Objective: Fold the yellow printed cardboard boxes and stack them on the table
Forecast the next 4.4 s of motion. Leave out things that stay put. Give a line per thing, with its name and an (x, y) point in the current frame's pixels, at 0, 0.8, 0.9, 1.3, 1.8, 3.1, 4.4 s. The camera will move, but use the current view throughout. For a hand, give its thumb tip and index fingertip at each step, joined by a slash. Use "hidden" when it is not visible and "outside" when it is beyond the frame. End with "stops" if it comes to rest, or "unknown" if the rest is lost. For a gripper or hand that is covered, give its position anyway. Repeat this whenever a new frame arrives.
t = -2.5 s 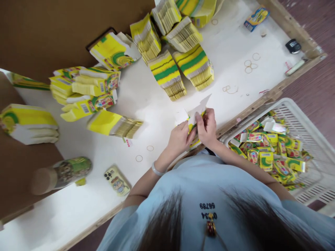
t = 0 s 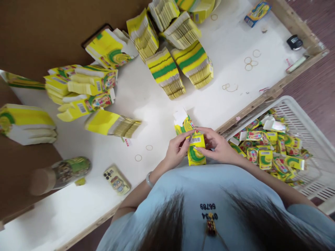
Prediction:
yellow printed cardboard box: (197, 149) (268, 144) hidden hidden hidden hidden hidden
yellow printed cardboard box: (183, 125) (187, 128) (186, 128) (187, 117) (207, 122) (202, 149) hidden
yellow printed cardboard box: hidden hidden hidden (185, 127) (185, 127) (185, 127) (185, 119)
left hand: (190, 140)/(196, 133) (183, 110)/(175, 103) (181, 107)/(176, 108) (174, 107)/(180, 105) (204, 146)/(202, 119) (194, 138)/(200, 131) (177, 107)/(181, 106)
right hand: (197, 148)/(193, 130) (262, 128)/(263, 126) (264, 127)/(272, 120) (183, 122)/(185, 103) (207, 124)/(196, 112) (203, 151)/(199, 136) (191, 122)/(194, 104)

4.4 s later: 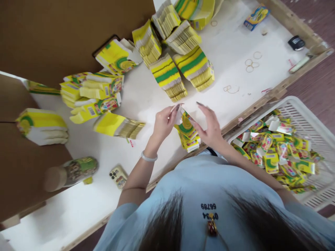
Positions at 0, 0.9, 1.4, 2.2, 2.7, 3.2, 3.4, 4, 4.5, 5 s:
yellow printed cardboard box: (186, 120) (198, 126) (201, 149) (202, 148) (266, 148) (267, 157) stops
yellow printed cardboard box: (190, 140) (190, 140) (190, 140) (190, 140) (188, 130) (191, 118) (193, 119) (199, 128) (201, 149) (200, 149)
left hand: (179, 109)/(183, 108) (195, 132)/(199, 124) (194, 142)/(196, 139) (195, 140)/(201, 131) (186, 113)/(180, 107) (179, 111)/(182, 112) (186, 124)/(186, 109) (195, 136)/(199, 129) (194, 143)/(198, 138) (194, 140)/(199, 130)
right hand: (192, 123)/(195, 106) (203, 120)/(205, 115) (205, 134)/(203, 138) (204, 147)/(199, 134) (261, 131)/(260, 130) (187, 122)/(190, 107) (194, 122)/(192, 113) (203, 123)/(204, 122) (207, 135)/(203, 136) (201, 147)/(196, 134)

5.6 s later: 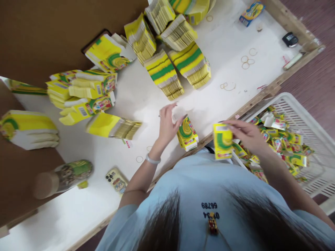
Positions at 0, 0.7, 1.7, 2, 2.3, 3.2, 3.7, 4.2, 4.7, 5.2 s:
yellow printed cardboard box: (223, 142) (267, 156) (267, 156) (267, 156) (267, 156) (267, 156) (267, 156) hidden hidden hidden
yellow printed cardboard box: (187, 132) (187, 119) (198, 144) (200, 148) (200, 149) (201, 148) (244, 132) hidden hidden hidden
yellow printed cardboard box: hidden (184, 125) (184, 125) (184, 125) (184, 125) (184, 125) (184, 125) (189, 118) (211, 120) (196, 127)
left hand: (184, 118)/(178, 106) (175, 111)/(181, 115) (191, 141)/(187, 126) (189, 141)/(191, 130) (192, 140)/(198, 131) (194, 132)/(201, 126) (186, 114)/(179, 105) (174, 107)/(178, 111) (205, 143)/(197, 113) (192, 136)/(196, 131)
right hand: (231, 129)/(223, 126) (184, 124)/(184, 109) (203, 135)/(201, 130) (207, 134)/(204, 129) (202, 152)/(197, 136) (206, 143)/(202, 134) (244, 129)/(240, 123) (198, 122)/(201, 102) (207, 122)/(195, 112) (203, 121)/(202, 120)

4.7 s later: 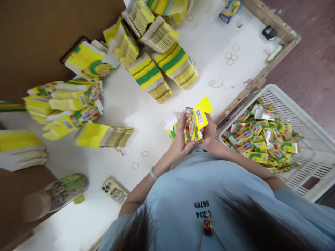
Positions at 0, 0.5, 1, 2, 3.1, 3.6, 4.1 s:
yellow printed cardboard box: (197, 122) (185, 129) (192, 148) (192, 151) hidden hidden hidden
yellow printed cardboard box: (173, 130) (173, 130) (173, 130) (173, 130) (182, 124) (187, 127) (194, 149)
left hand: (195, 145)/(185, 115) (183, 138)/(187, 132) (185, 148)/(186, 133) (184, 142)/(191, 130) (173, 131)/(173, 112) (185, 134)/(189, 126) unknown
right hand: (194, 123)/(183, 114) (192, 122)/(192, 121) (195, 135)/(194, 137) (195, 146)/(185, 139) (184, 127)/(181, 117) (192, 123)/(190, 119) (196, 134)/(193, 138)

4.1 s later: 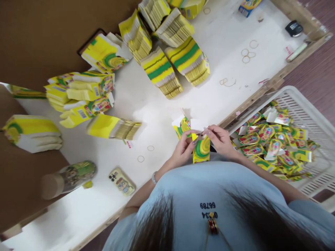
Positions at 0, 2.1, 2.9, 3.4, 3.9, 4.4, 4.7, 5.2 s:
yellow printed cardboard box: (182, 126) (207, 122) (198, 136) (198, 134) (198, 137) (195, 149) stops
right hand: (204, 132)/(201, 136) (206, 124)/(197, 112) (203, 124)/(207, 120) (203, 133)/(208, 126) (204, 134)/(209, 126) (201, 137)/(196, 137) (200, 146)/(195, 138) (198, 146)/(190, 133)

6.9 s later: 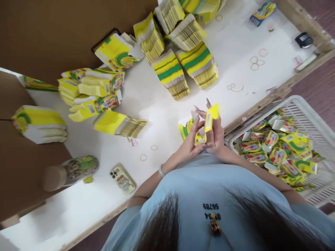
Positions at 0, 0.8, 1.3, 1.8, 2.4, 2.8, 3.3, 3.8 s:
yellow printed cardboard box: (206, 124) (204, 149) (208, 151) (208, 149) (208, 151) (225, 149) (240, 141) (241, 138)
left hand: (205, 149)/(198, 116) (197, 147)/(198, 133) (201, 142)/(205, 135) (202, 141)/(200, 133) (202, 143)/(205, 137) (189, 122)/(183, 112) (226, 138)/(226, 120) (237, 136)/(234, 120)
right hand: (207, 126)/(198, 114) (207, 137)/(205, 137) (210, 153)/(205, 139) (209, 148)/(206, 135) (212, 151)/(205, 135) (233, 140)/(228, 132) (250, 134)/(243, 124) (245, 134)/(245, 121)

